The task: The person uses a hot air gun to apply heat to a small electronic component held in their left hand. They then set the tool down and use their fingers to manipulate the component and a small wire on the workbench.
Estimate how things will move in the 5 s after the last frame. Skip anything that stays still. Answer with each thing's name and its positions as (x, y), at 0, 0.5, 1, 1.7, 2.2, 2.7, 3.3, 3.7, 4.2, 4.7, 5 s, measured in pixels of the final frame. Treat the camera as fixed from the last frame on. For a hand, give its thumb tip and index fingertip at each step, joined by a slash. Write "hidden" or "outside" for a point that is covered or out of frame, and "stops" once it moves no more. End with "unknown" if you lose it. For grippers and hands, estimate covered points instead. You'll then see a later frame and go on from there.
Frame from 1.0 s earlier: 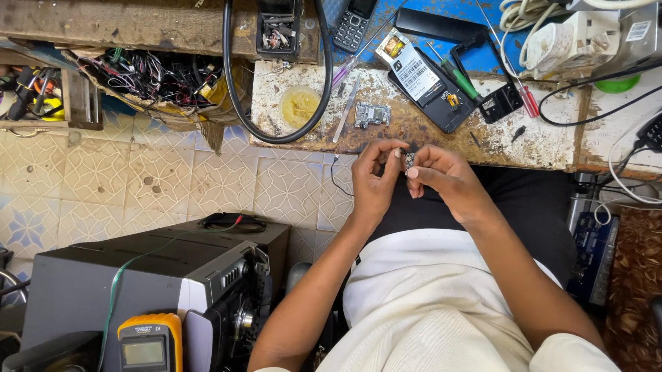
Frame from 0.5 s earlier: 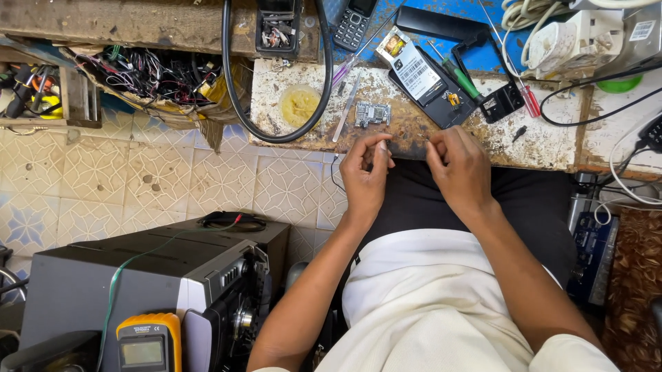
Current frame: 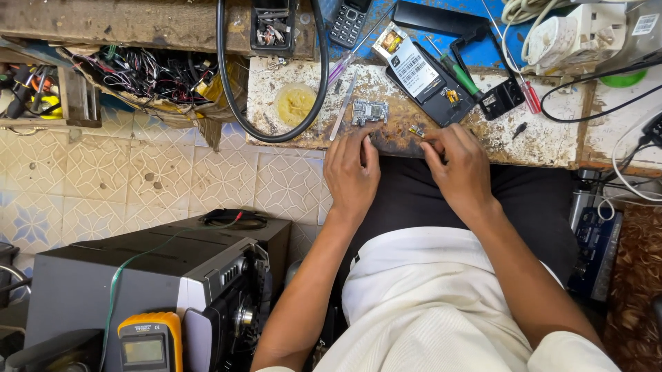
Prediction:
small metallic electronic component: (416, 131) (416, 131) (412, 144) (411, 147) (411, 146) (400, 143) hidden hidden hidden (404, 140) (405, 139)
left hand: (365, 139)/(370, 132) (365, 138)/(370, 127) (399, 150)/(399, 139) (402, 153)/(403, 142) (403, 153)/(403, 142) (398, 151)/(398, 143) (384, 166)/(376, 178) (382, 160)/(378, 179) (393, 151)/(388, 155) (400, 150)/(399, 140) (401, 150)/(399, 140)
right hand: (426, 143)/(428, 140) (427, 139)/(425, 133) (424, 142)/(422, 140) (419, 142)/(418, 142) (419, 145)/(418, 144) (401, 132)/(400, 130) (309, 104)/(315, 119) (313, 115)/(318, 109) (368, 126)/(368, 122) (435, 154)/(433, 151) (429, 155)/(428, 154)

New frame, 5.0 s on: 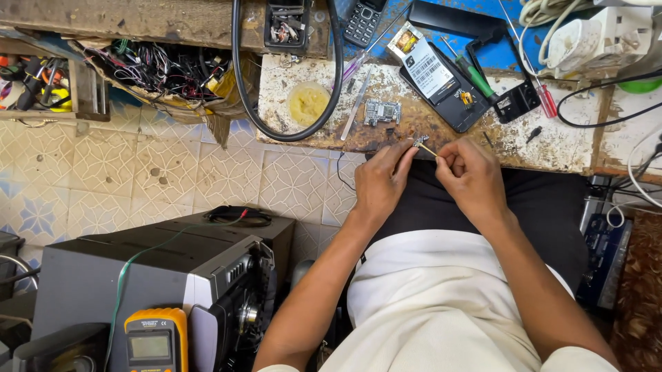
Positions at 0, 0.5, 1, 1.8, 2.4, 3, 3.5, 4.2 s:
thin wooden matchstick: (428, 150) (432, 147) (430, 150) (437, 143) (438, 143) (427, 147) (412, 139) hidden
left hand: (415, 151)/(413, 141) (415, 150)/(413, 142) (415, 151)/(413, 142) (414, 151)/(413, 142) (414, 150)/(412, 146) (415, 153)/(412, 143) (412, 152)/(410, 143) (406, 155)/(401, 154)
right hand: (443, 157)/(442, 156) (449, 155)/(448, 156) (445, 157)/(446, 159) (453, 153)/(453, 155) (453, 153)/(453, 153) (444, 156)/(444, 156) (427, 149)/(428, 145) (291, 39)/(308, 57)

